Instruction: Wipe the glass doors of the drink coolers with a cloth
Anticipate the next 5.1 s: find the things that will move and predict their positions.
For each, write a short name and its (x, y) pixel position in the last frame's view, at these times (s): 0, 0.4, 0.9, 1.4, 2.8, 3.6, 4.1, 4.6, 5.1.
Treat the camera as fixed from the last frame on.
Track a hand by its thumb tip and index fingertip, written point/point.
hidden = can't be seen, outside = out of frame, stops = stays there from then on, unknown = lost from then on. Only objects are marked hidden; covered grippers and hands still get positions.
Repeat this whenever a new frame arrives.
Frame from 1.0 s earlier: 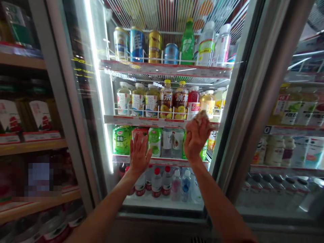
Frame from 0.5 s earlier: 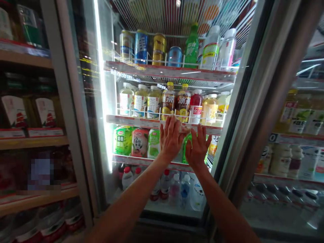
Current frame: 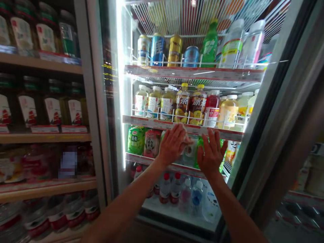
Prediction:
small beige cloth: (182, 136) (175, 133) (167, 132) (153, 124) (138, 88) (178, 89) (171, 77) (174, 87) (165, 93)
left hand: (181, 142)/(182, 129) (172, 136)/(171, 123) (166, 136)/(166, 125) (153, 128)/(153, 118) (144, 96)/(142, 82) (176, 97)/(182, 84) (169, 83)/(172, 69) (173, 94)/(177, 80) (167, 102)/(167, 87)
right hand: (200, 146)/(202, 134) (197, 146)/(200, 133) (205, 139)/(212, 125) (208, 139)/(214, 124) (211, 115)/(221, 96) (215, 103)/(222, 84) (216, 104)/(222, 86) stops

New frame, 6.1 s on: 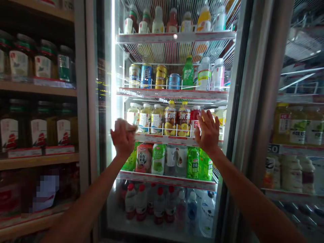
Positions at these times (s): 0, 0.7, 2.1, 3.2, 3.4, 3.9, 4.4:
small beige cloth: (125, 127) (157, 147) (150, 151) (185, 105) (217, 101) (217, 104) (200, 124)
left hand: (134, 135)/(129, 122) (156, 151)/(157, 139) (149, 156)/(147, 144) (144, 140)/(135, 128) stops

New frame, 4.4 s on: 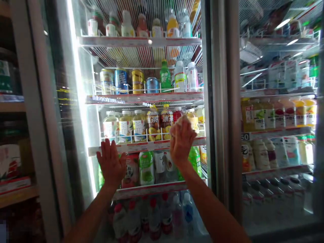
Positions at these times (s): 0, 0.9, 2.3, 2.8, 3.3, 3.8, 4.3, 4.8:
small beige cloth: (181, 125) (184, 139) (169, 162) (163, 179) (170, 182) (186, 182) (202, 178) (193, 161)
left hand: (124, 153)/(112, 141) (135, 158)/(125, 145) (135, 168)/(129, 156) (142, 180)/(137, 167) (142, 181)/(137, 169) (146, 194)/(140, 180) (148, 201)/(142, 187) (148, 204)/(143, 192)
right hand: (175, 137)/(179, 123) (176, 153)/(179, 140) (168, 177)/(165, 165) (166, 191)/(161, 181) (172, 197)/(167, 186) (183, 195)/(180, 184) (191, 191)/(190, 180) (188, 179)/(187, 168)

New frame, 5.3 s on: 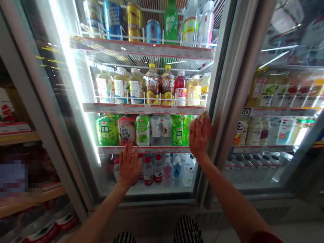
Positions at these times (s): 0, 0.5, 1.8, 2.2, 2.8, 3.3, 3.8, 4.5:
small beige cloth: (201, 121) (179, 122) (127, 125) (113, 123) (84, 152) (144, 143) (181, 127) (181, 166)
left hand: (140, 159)/(138, 147) (132, 151)/(128, 139) (106, 152)/(99, 140) (93, 152)/(83, 140) (74, 155)/(62, 143) (119, 152)/(115, 139) (147, 158)/(148, 145) (157, 166)/(161, 155)
right hand: (193, 135)/(196, 124) (176, 136)/(174, 126) (134, 142)/(123, 132) (120, 138)/(107, 129) (94, 157)/(79, 153) (148, 153)/(140, 148) (177, 144)/(174, 137) (185, 172)/(178, 169)

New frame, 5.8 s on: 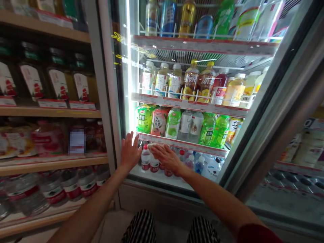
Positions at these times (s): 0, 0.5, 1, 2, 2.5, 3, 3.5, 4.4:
small beige cloth: (153, 148) (136, 120) (140, 105) (194, 134) (214, 134) (233, 128) (253, 93) (170, 90)
left hand: (141, 146)/(139, 134) (124, 143)/(119, 131) (121, 137)/(115, 124) (178, 129)/(180, 115) (191, 130)/(197, 116) (188, 127)/(193, 114) (181, 119)/(183, 105) (175, 93)/(169, 81)
right hand: (159, 155)/(150, 149) (139, 136)/(132, 127) (143, 122)/(136, 113) (199, 142)/(192, 135) (218, 143)/(212, 134) (227, 139)/(227, 129) (229, 111)/(241, 96) (224, 121)/(228, 108)

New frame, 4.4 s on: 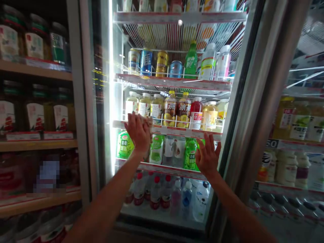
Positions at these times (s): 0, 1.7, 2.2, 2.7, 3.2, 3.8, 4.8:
small beige cloth: (145, 123) hidden (110, 138) (133, 145) (145, 149) (155, 167) (133, 115)
right hand: (199, 149)/(199, 138) (197, 151)/(197, 141) (197, 151)/(197, 141) (197, 152)/(197, 141) (197, 152)/(197, 142) stops

